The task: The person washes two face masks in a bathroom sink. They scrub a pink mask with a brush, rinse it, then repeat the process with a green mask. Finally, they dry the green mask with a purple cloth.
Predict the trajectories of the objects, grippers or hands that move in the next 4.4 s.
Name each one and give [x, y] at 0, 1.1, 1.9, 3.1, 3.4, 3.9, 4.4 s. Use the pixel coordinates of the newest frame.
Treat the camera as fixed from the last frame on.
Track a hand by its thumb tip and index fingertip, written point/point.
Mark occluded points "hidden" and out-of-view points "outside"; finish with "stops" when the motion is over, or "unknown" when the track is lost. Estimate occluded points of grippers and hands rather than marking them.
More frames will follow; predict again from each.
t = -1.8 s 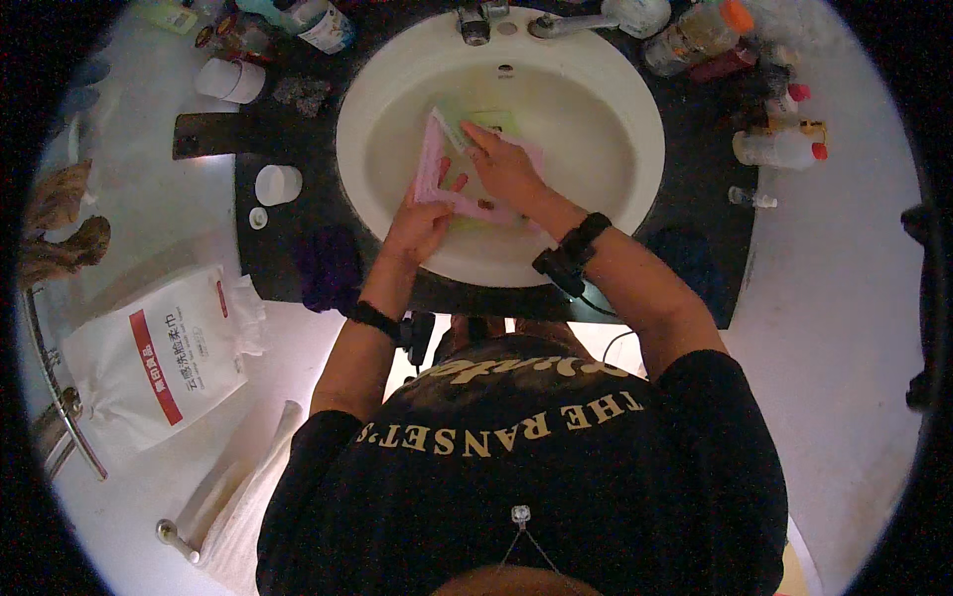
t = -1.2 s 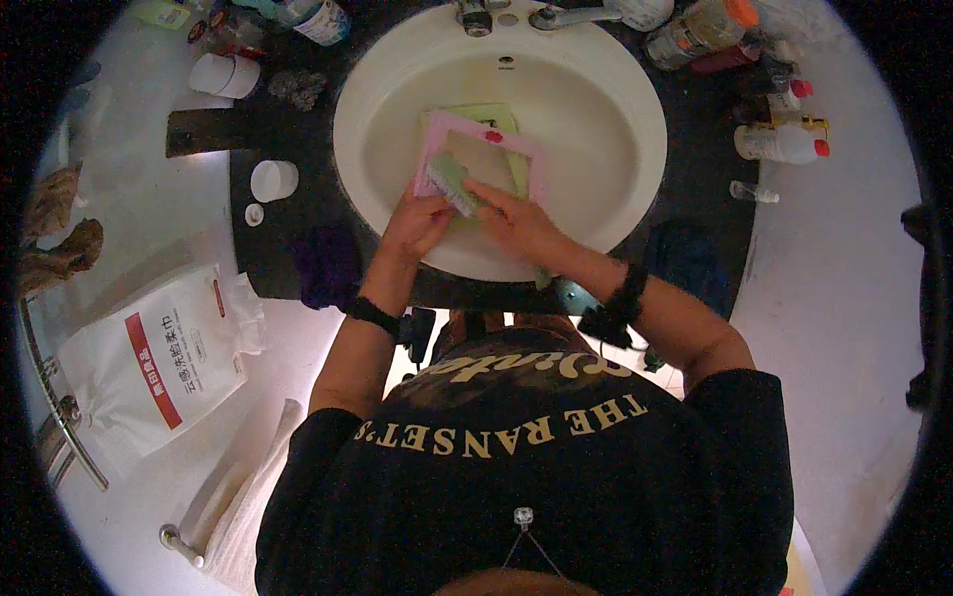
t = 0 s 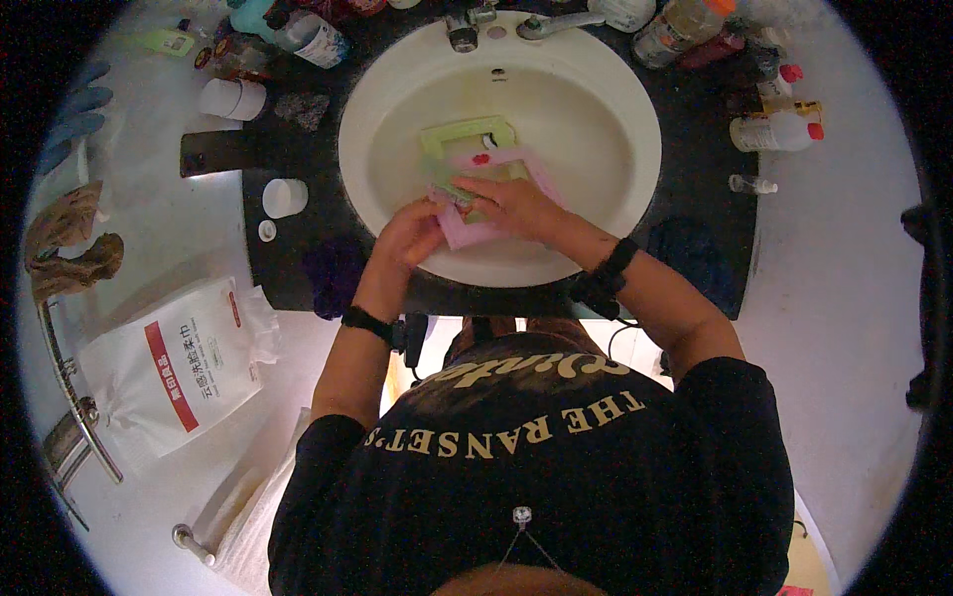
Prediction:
pink rectangular plastic frame: [494, 197] [472, 190] [479, 187] [478, 184] [473, 187] [477, 147] [488, 157]
green scrub brush: [465, 194] [482, 153] [487, 164] [466, 173] [501, 151] [530, 128] [548, 158]
left hand: [437, 208]/[452, 189] [453, 220]/[438, 169] [456, 211]/[441, 167] [456, 212]/[440, 167] [456, 212]/[438, 167] [453, 201]/[478, 151] [460, 214]/[502, 173]
right hand: [475, 205]/[454, 180] [487, 198]/[478, 182] [493, 200]/[484, 169] [483, 206]/[472, 172] [500, 179]/[489, 157] [553, 159]/[534, 123] [564, 186]/[554, 150]

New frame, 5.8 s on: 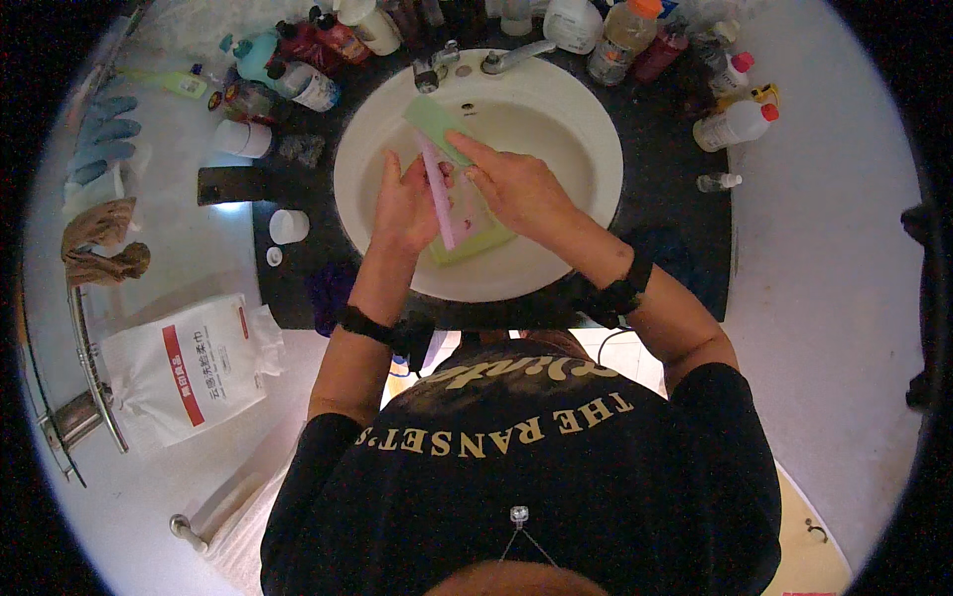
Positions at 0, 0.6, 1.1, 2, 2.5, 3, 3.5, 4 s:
pink rectangular plastic frame: [451, 194] [427, 185] [426, 185] [434, 182] [449, 186] [436, 162] [436, 177] [442, 162]
green scrub brush: [450, 140] [472, 213] [442, 212] [491, 167] [507, 161] [468, 161] [481, 151] [454, 188]
left hand: [386, 151]/[438, 149] [388, 166]/[405, 164] [396, 185]/[417, 185] [384, 213]/[399, 201] [389, 215]/[408, 209] [426, 204]/[462, 200] [417, 205]/[430, 198] [426, 198]/[437, 191]
right hand: [472, 176]/[454, 134] [508, 251]/[491, 221] [467, 257]/[452, 224] [493, 205]/[491, 170] [501, 160]/[497, 143] [445, 208]/[477, 148] [501, 193]/[489, 153] [493, 213]/[469, 181]

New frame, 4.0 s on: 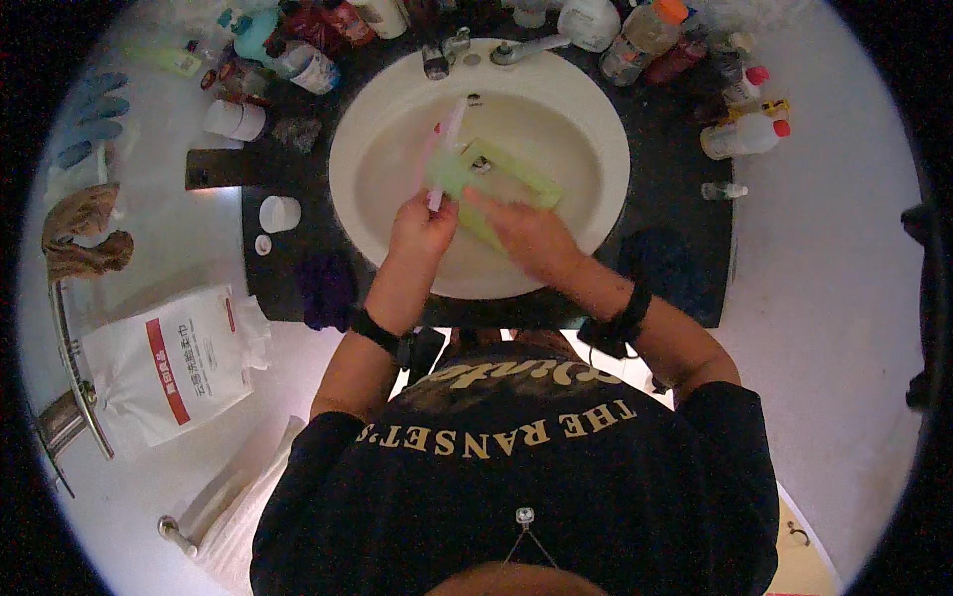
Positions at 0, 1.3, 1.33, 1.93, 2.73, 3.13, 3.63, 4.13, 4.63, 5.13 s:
pink rectangular plastic frame: [444, 153] [431, 188] [434, 187] [432, 197] [442, 195] [451, 200] [437, 182] [444, 191] [445, 186] [447, 183]
green scrub brush: [459, 182] [487, 146] [491, 140] [524, 141] [498, 115] [465, 123] [474, 136] [463, 156] [449, 183] [457, 174]
left hand: [425, 189]/[436, 183] [403, 219]/[405, 226] [404, 219]/[406, 227] [395, 214]/[405, 214] [335, 207]/[315, 172] [434, 236]/[436, 201] [423, 203]/[419, 176] [432, 196]/[432, 175] [429, 193]/[430, 175] [438, 201]/[437, 171]
right hand: [498, 210]/[475, 176] [506, 170]/[493, 139] [506, 167]/[498, 137] [507, 201]/[535, 135] [514, 169]/[508, 99] [494, 164]/[483, 101] [506, 180]/[487, 143] [502, 198]/[480, 165] [495, 211]/[471, 177] [490, 214]/[473, 177]

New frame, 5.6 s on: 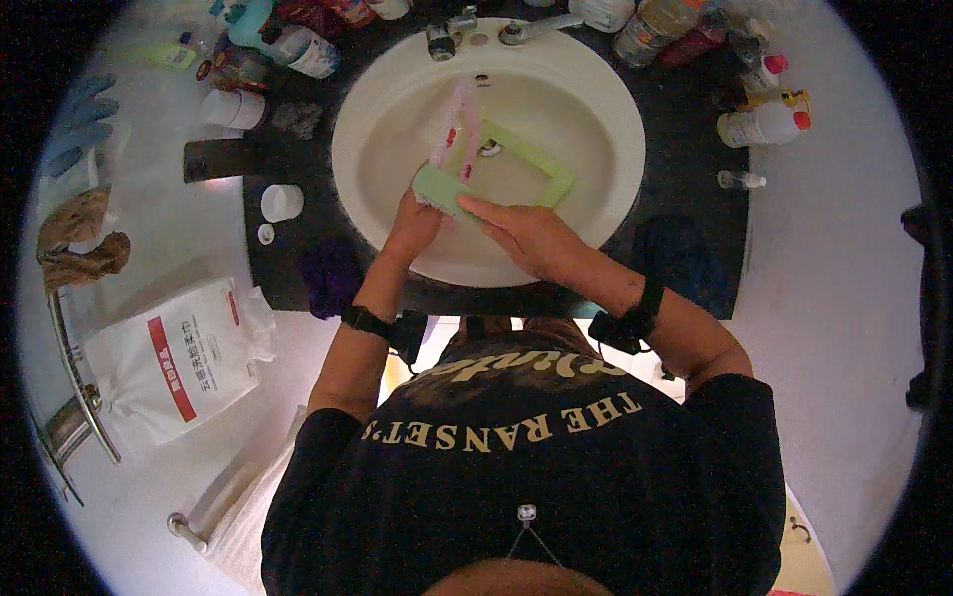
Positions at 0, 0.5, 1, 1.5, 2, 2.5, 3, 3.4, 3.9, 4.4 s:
pink rectangular plastic frame: [454, 142] [458, 156] [428, 166] [446, 184] [459, 172] [479, 162] [482, 166] [487, 158] [459, 153] [465, 172]
green scrub brush: [453, 197] [484, 150] [530, 113] [491, 99] [480, 64] [483, 81] [516, 118] [483, 123] [455, 130] [486, 121]
left hand: [448, 198]/[448, 170] [447, 188]/[451, 172] [381, 184]/[387, 170] [390, 178]/[402, 170] [404, 161]/[417, 157] [422, 147]/[436, 143] [450, 158]/[456, 135] [459, 148]/[468, 127] [443, 143]/[449, 119] [440, 147]/[446, 128]
right hand: [493, 227]/[472, 195] [503, 201]/[480, 169] [540, 147]/[538, 108] [529, 91]/[508, 69] [528, 51]/[495, 48] [529, 73]/[503, 64] [521, 157]/[517, 114] [495, 164]/[486, 128] [486, 159]/[471, 123] [495, 156]/[490, 125]

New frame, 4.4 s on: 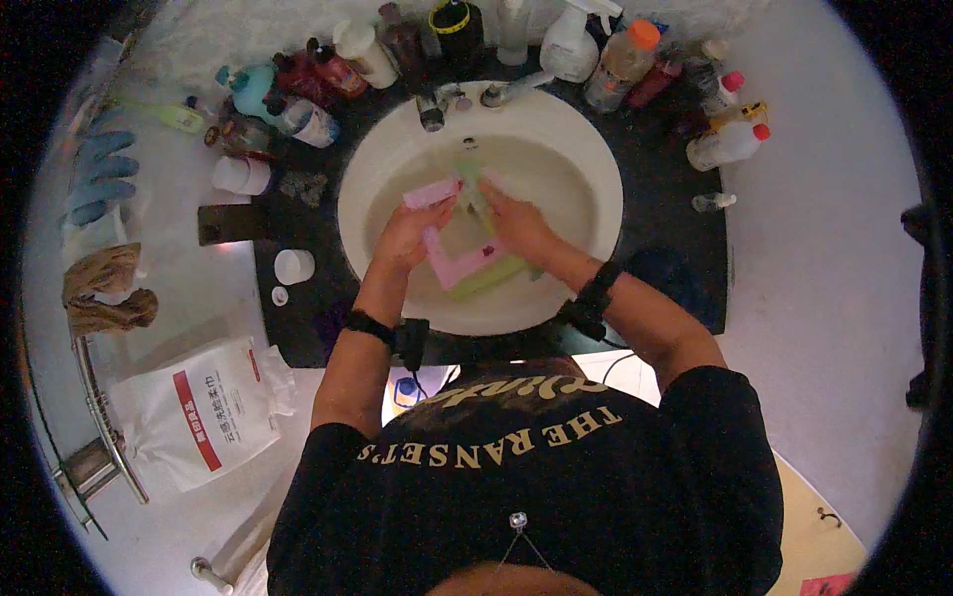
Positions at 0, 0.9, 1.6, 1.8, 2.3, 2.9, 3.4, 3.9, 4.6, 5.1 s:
pink rectangular plastic frame: [462, 231] [459, 232] [471, 240] [473, 242] [480, 247] [485, 235] [480, 235] [482, 236] [483, 225] [466, 229]
green scrub brush: [476, 182] [449, 173] [486, 173] [500, 181] [455, 182] [468, 181] [475, 179] [456, 177] [435, 200] [494, 174]
left hand: [437, 210]/[441, 191] [439, 226]/[440, 195] [456, 243]/[444, 197] [458, 241]/[443, 201] [432, 212]/[430, 188] [432, 218]/[431, 192] [427, 232]/[426, 198] [429, 236]/[434, 200] [452, 224]/[444, 187] [439, 232]/[425, 195]
right hand: [487, 215]/[480, 186] [470, 200]/[459, 160] [492, 211]/[492, 175] [490, 218]/[509, 177] [470, 219]/[465, 186] [479, 222]/[471, 188] [484, 207]/[480, 174] [480, 205]/[462, 163] [472, 221]/[453, 193] [501, 208]/[504, 171]

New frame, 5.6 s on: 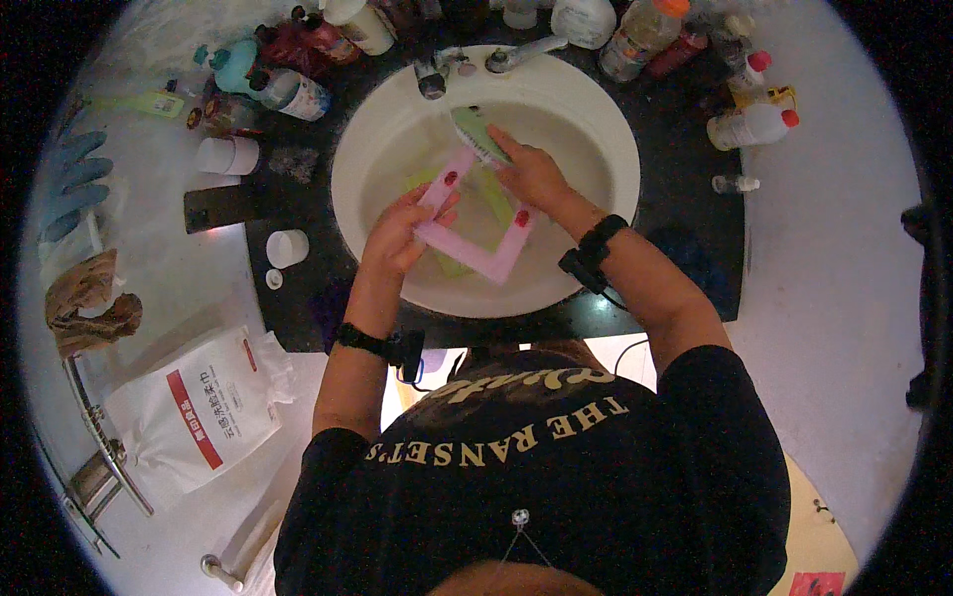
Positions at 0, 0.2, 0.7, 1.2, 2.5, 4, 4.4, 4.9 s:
pink rectangular plastic frame: [476, 213] [481, 190] [491, 202] [488, 204] [477, 210] [481, 207] stops
green scrub brush: [482, 140] [443, 175] [474, 164] [456, 177] [443, 169] [453, 145] [441, 185] [493, 146]
left hand: [430, 214]/[436, 181] [441, 208]/[442, 175] [449, 217]/[449, 184] [454, 228]/[451, 190] [463, 212]/[452, 165] [453, 207]/[452, 171] [453, 211]/[446, 177] [453, 227]/[441, 188]
right hand: [501, 172]/[495, 133] [474, 200]/[463, 173] [487, 194]/[478, 166] [489, 186]/[483, 158] [479, 184]/[472, 160] [475, 184]/[461, 154] [478, 198]/[467, 169] [512, 193]/[512, 143]

